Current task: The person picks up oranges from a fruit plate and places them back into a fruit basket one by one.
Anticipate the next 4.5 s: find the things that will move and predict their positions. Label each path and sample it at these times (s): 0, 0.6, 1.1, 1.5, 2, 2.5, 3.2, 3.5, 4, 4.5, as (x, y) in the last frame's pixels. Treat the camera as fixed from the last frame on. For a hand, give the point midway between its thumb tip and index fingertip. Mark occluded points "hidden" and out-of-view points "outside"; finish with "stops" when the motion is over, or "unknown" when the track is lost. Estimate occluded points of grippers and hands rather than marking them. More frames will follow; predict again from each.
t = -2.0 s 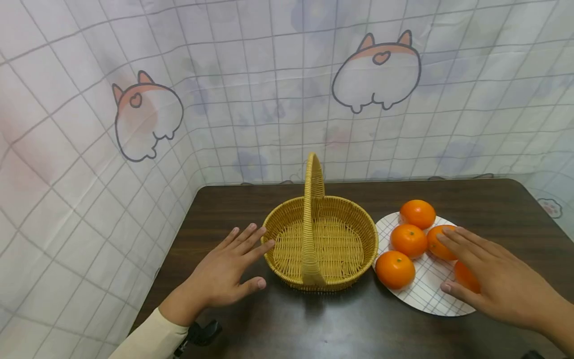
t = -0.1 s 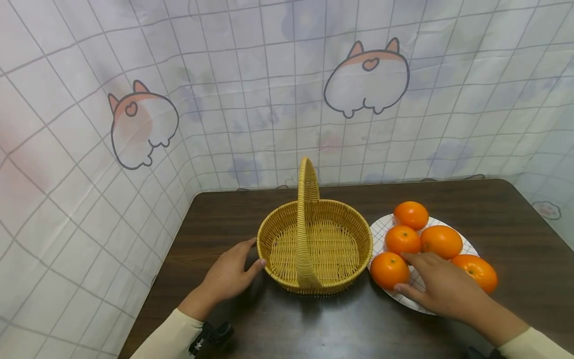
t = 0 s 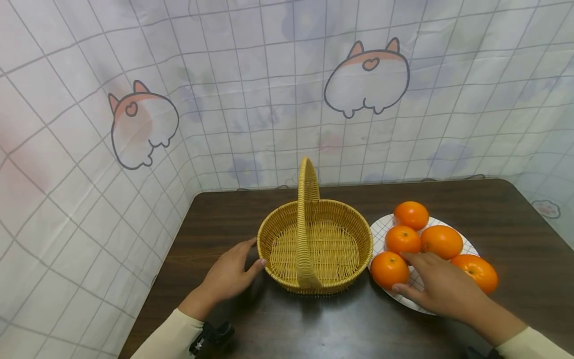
round orange: (389, 270) (389, 270) (392, 269) (397, 258) (392, 247) (380, 241) (364, 241) (360, 240) (355, 242) (333, 227)
right hand: (391, 268) (387, 269) (390, 268) (394, 256) (389, 247) (379, 241) (363, 239) (361, 239) (358, 239) (365, 241)

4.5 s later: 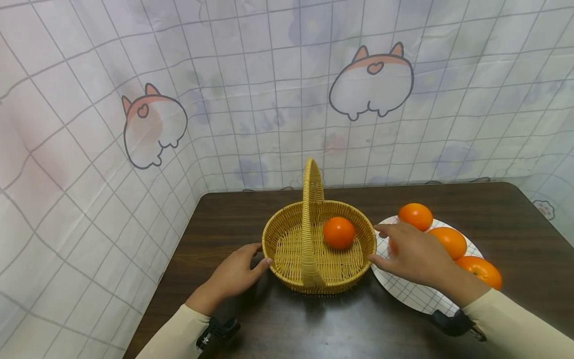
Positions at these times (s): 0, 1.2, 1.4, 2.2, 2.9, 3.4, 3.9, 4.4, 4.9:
round orange: (480, 273) (480, 273) (480, 273) (480, 273) (480, 273) (467, 272) (466, 271) (466, 269) (459, 253)
right hand: (368, 241) (418, 247) (427, 249) (459, 257) (472, 267) (475, 274) (472, 273) (470, 271) (464, 259)

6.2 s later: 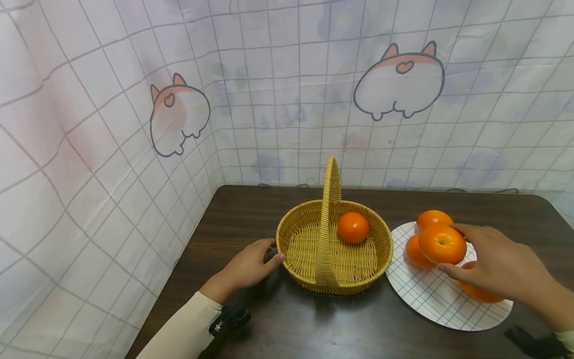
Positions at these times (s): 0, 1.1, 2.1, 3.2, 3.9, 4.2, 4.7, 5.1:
round orange: (442, 244) (410, 236) (386, 241) (298, 249) stops
right hand: (438, 244) (404, 235) (381, 237) (391, 240) (411, 247) (425, 253) (445, 259) (455, 264)

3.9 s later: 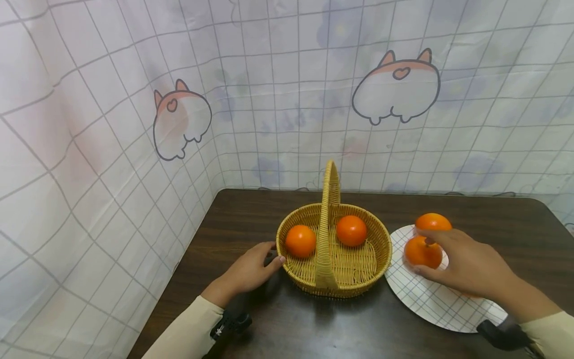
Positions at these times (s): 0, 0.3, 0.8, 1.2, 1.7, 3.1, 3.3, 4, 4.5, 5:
oval orange: (470, 280) (470, 280) (470, 280) (470, 280) (470, 276) (468, 260) (465, 255) (449, 245) (435, 237) (422, 235)
right hand: (409, 249) (423, 255) (443, 261) (453, 266) (462, 271) (458, 257) (454, 253) (439, 242) (427, 236) (415, 232)

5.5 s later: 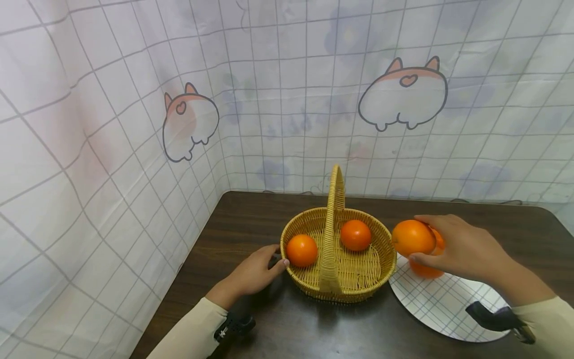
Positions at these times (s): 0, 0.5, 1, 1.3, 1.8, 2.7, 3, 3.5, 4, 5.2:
oval orange: (413, 238) (400, 238) (389, 241) (384, 244) (327, 271) stops
right hand: (406, 236) (394, 235) (383, 237) (379, 239) (379, 241) (394, 247) (401, 249) (414, 252) (423, 255) (420, 260)

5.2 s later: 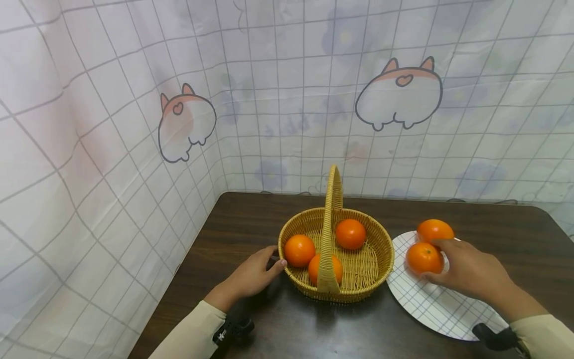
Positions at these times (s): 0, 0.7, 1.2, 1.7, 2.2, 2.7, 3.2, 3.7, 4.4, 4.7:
round orange: (424, 259) (423, 261) (423, 249) (419, 244) (408, 239) (394, 238) (382, 241) (376, 244) (358, 273) (358, 273)
right hand: (418, 259) (418, 259) (417, 247) (413, 243) (403, 237) (390, 235) (379, 237) (373, 240) (379, 245) (385, 246)

